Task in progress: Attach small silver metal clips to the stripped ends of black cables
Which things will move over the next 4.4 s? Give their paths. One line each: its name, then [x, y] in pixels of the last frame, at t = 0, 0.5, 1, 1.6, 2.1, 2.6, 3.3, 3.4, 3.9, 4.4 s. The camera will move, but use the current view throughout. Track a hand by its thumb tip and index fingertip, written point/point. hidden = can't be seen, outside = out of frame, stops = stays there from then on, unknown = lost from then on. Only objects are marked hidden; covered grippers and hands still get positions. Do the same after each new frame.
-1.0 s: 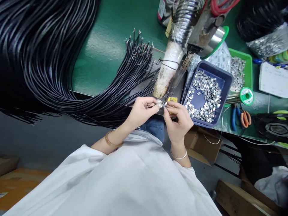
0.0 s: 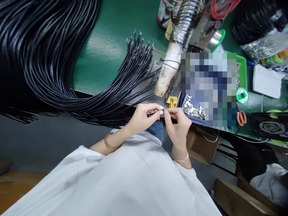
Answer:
black cable with stripped end: [152, 113] [151, 108] [153, 105] [151, 116] hidden hidden hidden hidden hidden hidden
black cable with stripped end: hidden hidden hidden hidden [134, 82] [142, 93] [154, 111] [154, 112] stops
small silver metal clip: [165, 110] [165, 106] [167, 104] hidden hidden hidden hidden hidden hidden hidden
small silver metal clip: hidden hidden hidden hidden hidden hidden [172, 110] [167, 110] [167, 111] [165, 110]
left hand: [162, 114]/[164, 115] [164, 109]/[163, 110] [164, 106]/[164, 107] [158, 117]/[161, 116] [144, 82]/[147, 78] unknown
right hand: [165, 112]/[165, 113] [177, 112]/[179, 109] [166, 108]/[167, 108] [219, 120]/[228, 118] [200, 88]/[198, 93] [199, 96]/[197, 101] [176, 113]/[174, 114] [171, 113]/[169, 113] [169, 114]/[166, 113] [165, 113]/[165, 114]

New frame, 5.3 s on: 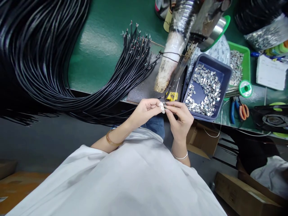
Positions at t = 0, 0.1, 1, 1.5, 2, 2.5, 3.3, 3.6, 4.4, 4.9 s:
black cable with stripped end: [154, 107] [154, 107] [154, 107] [153, 108] [152, 103] [154, 101] [154, 100] [153, 100] [153, 102] [153, 102]
small silver metal clip: [165, 106] [165, 106] [165, 106] [172, 105] [168, 104] [168, 102] [166, 101] stops
left hand: [171, 110]/[162, 112] [170, 110]/[161, 112] [169, 111]/[161, 114] [163, 111]/[161, 112] [168, 106]/[163, 107] [166, 103]/[165, 102] [167, 101]/[164, 102] [170, 100]/[163, 103] [165, 103]/[164, 104] [163, 103]/[166, 103]
right hand: [167, 110]/[164, 106] [167, 110]/[164, 106] [166, 111]/[163, 107] [173, 110]/[171, 109] [170, 110]/[170, 109] [169, 107]/[169, 108] [167, 105]/[167, 106] [167, 106]/[166, 108] [167, 107]/[167, 108] [167, 104]/[166, 103]

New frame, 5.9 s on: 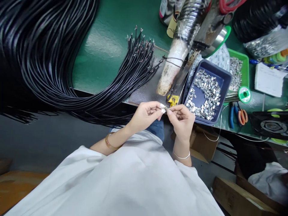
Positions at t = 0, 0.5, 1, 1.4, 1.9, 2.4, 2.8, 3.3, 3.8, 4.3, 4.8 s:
black cable with stripped end: hidden hidden hidden hidden hidden hidden hidden [162, 135] [152, 107] [155, 111] [156, 111]
small silver metal clip: [167, 109] [170, 105] [169, 104] [169, 104] [169, 103] [168, 104] [165, 107] hidden hidden hidden hidden
small silver metal clip: hidden hidden hidden hidden hidden hidden hidden hidden [180, 111] [169, 106] [168, 106]
left hand: [167, 112]/[166, 113] [169, 107]/[165, 106] [167, 105]/[166, 105] [167, 105]/[167, 106] [168, 105]/[166, 105] [167, 106]/[165, 107] [157, 110]/[159, 105] [171, 143]/[169, 143] [166, 108]/[162, 109] [167, 110]/[167, 112] [168, 111]/[165, 116]
right hand: [167, 110]/[167, 113] [171, 110]/[172, 110] [168, 107]/[168, 108] [169, 108]/[169, 108] [169, 108]/[169, 109] [169, 109]/[169, 111] [214, 131]/[223, 132] [197, 96]/[198, 98] [185, 106]/[189, 110] [171, 109]/[170, 109] [170, 110]/[169, 111]

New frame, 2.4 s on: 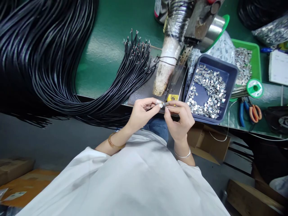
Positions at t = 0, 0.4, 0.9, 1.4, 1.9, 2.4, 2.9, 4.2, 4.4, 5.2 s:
black cable with stripped end: hidden hidden [160, 136] [149, 108] [153, 111] [153, 112] [150, 108] stops
small silver metal clip: hidden hidden hidden [179, 111] [166, 106] [166, 106] [167, 106] [165, 103] stops
left hand: [164, 106]/[163, 107] [156, 110]/[158, 106] [169, 145]/[168, 144] [163, 108]/[160, 110] [165, 111]/[165, 112] [166, 111]/[164, 117] [166, 109]/[163, 108] [163, 105]/[164, 106] stops
right hand: [167, 109]/[167, 111] [214, 131]/[223, 132] [199, 94]/[200, 96] [184, 105]/[188, 109] [170, 109]/[168, 109] [168, 110]/[167, 111] [171, 113]/[171, 112] [167, 108]/[166, 109] [167, 107]/[166, 108] [166, 108]/[166, 110]

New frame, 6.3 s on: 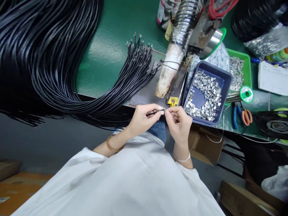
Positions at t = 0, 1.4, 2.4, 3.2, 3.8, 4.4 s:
black cable with stripped end: hidden hidden hidden [168, 137] [153, 112] [154, 114]
small silver metal clip: hidden hidden hidden [189, 118] [166, 109] [166, 110]
left hand: [163, 113]/[163, 114] [163, 112]/[164, 113] [133, 100]/[137, 94] [175, 144]/[178, 145] [168, 115]/[164, 114] [163, 112]/[164, 114]
right hand: [166, 111]/[165, 114] [178, 113]/[179, 113] [195, 107]/[196, 109] [191, 108]/[196, 113] [169, 111]/[168, 112] [168, 113]/[166, 113]

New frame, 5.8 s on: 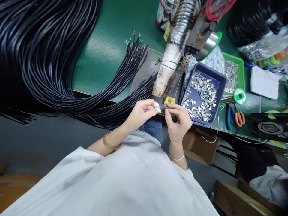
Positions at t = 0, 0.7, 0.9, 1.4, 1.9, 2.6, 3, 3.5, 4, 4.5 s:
black cable with stripped end: [149, 109] [150, 110] [150, 111] [148, 108] [150, 106] [150, 105] [150, 105] [150, 107] [150, 111] [150, 114]
left hand: [164, 111]/[157, 112] [165, 114]/[158, 115] [164, 115]/[158, 116] [162, 112]/[159, 112] [164, 108]/[161, 108] [163, 105]/[162, 106] [162, 107]/[162, 108] [162, 108]/[161, 109] [161, 112]/[161, 114] [159, 113]/[161, 115]

